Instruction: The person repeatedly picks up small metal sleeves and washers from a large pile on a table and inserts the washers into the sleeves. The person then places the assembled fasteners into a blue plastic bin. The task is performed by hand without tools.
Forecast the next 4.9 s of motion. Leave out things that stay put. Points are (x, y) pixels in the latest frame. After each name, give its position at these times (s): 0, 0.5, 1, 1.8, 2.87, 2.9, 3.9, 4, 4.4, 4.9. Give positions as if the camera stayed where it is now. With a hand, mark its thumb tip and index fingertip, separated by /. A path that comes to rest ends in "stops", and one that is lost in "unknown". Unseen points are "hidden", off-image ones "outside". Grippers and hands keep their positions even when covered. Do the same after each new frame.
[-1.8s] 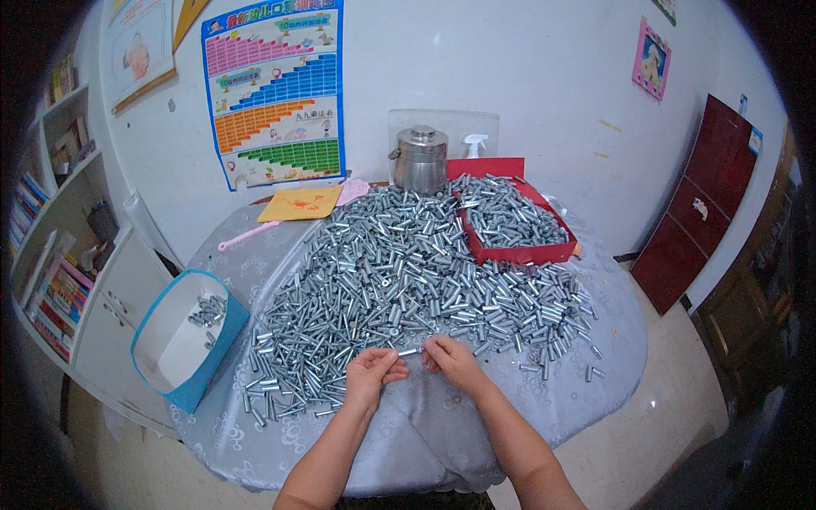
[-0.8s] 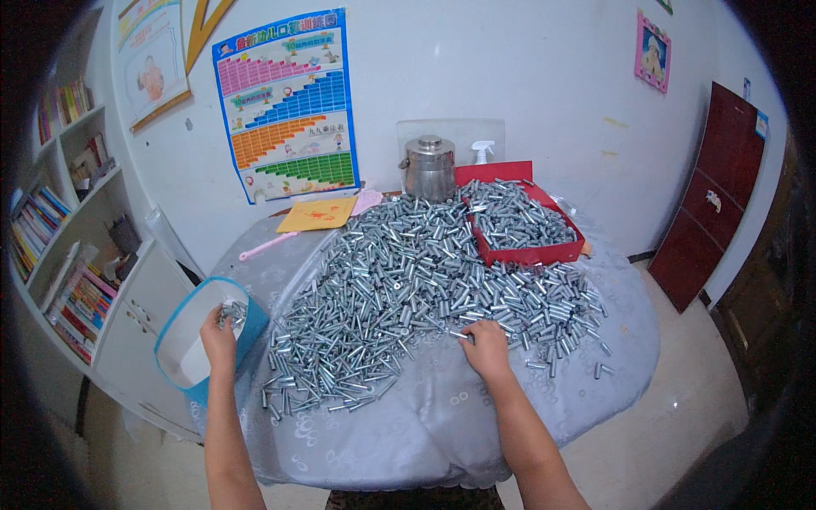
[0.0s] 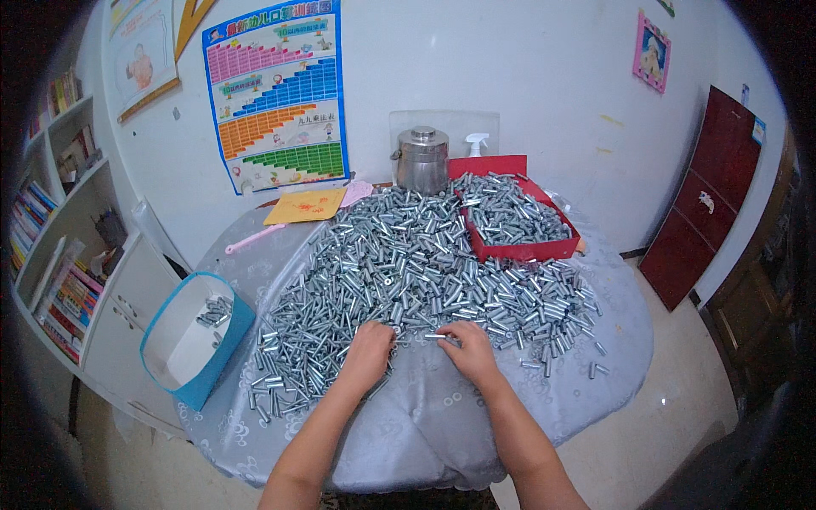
metal sleeve: (436, 337) (427, 341) (410, 355) (396, 351) (411, 350) (412, 348) (414, 352) (414, 352) (407, 348) (398, 341)
threaded metal bolt: (396, 342) (405, 347) (401, 358) hidden hidden hidden hidden hidden hidden hidden
small metal washer: hidden hidden hidden (467, 338) (421, 346) (422, 346) (427, 348) (427, 348) hidden hidden
left hand: (392, 345)/(392, 338) (395, 353)/(393, 352) (398, 351)/(398, 345) (387, 345)/(395, 351) (399, 350)/(406, 351) (398, 350)/(405, 351) (398, 353)/(404, 357) (397, 353)/(404, 357) (389, 349)/(398, 353) (381, 345)/(389, 346)
right hand: (442, 343)/(443, 333) (432, 347)/(429, 337) (416, 361)/(411, 350) (457, 341)/(462, 335) (424, 349)/(422, 344) (425, 349)/(423, 344) (431, 347)/(429, 346) (430, 346)/(428, 345) (429, 343)/(426, 336) (435, 346)/(434, 337)

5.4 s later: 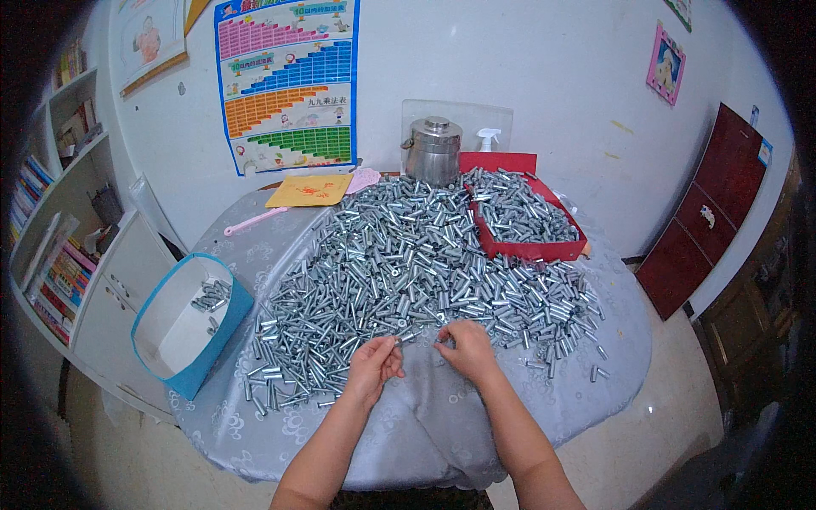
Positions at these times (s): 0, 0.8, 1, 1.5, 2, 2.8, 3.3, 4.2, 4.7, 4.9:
metal sleeve: (405, 338) (416, 346) (416, 347) (423, 349) (409, 340) (400, 337) (299, 311) hidden hidden hidden
small metal nut: (440, 340) (430, 342) (430, 345) (435, 349) (420, 339) (408, 336) hidden hidden hidden hidden
left hand: (390, 341)/(397, 342) (398, 344)/(404, 350) (400, 346)/(406, 351) (405, 347)/(411, 351) (393, 341)/(400, 344) (384, 336)/(391, 336) (292, 309)/(295, 303) (377, 319)/(375, 312) (389, 320)/(389, 309) (397, 326)/(395, 310)
right hand: (440, 346)/(445, 338) (431, 350)/(434, 335) (430, 354)/(433, 341) (436, 340)/(435, 355) (442, 332)/(426, 346) (453, 325)/(440, 335) (456, 331)/(452, 322) (435, 338)/(430, 328) (433, 337)/(431, 328) (436, 325)/(438, 312)

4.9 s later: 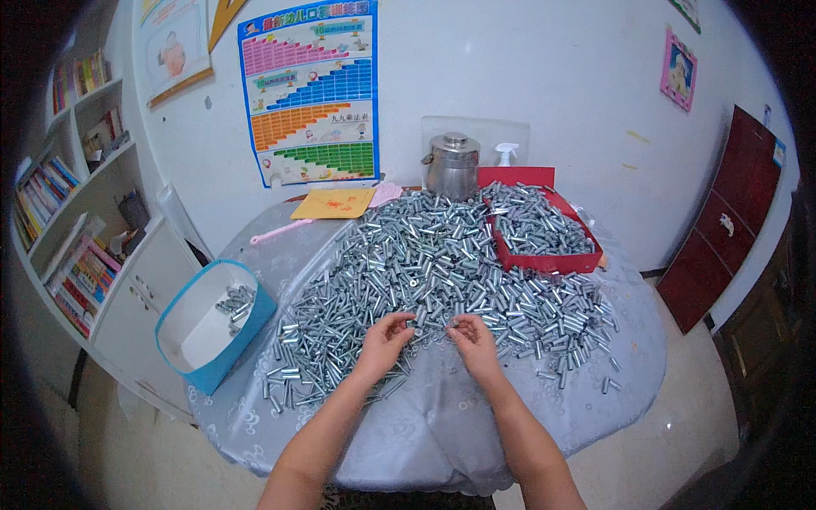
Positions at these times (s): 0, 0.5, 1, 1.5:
metal sleeve: (416, 330) (419, 345) stops
threaded metal bolt: (447, 328) (440, 339) (432, 343) (425, 342)
left hand: (412, 334)/(411, 318) (413, 347)/(412, 340) (419, 355)/(413, 336) (411, 348)/(408, 333)
right hand: (450, 334)/(452, 321) (449, 339)/(453, 328) (454, 338)/(449, 333) (443, 350)/(444, 338)

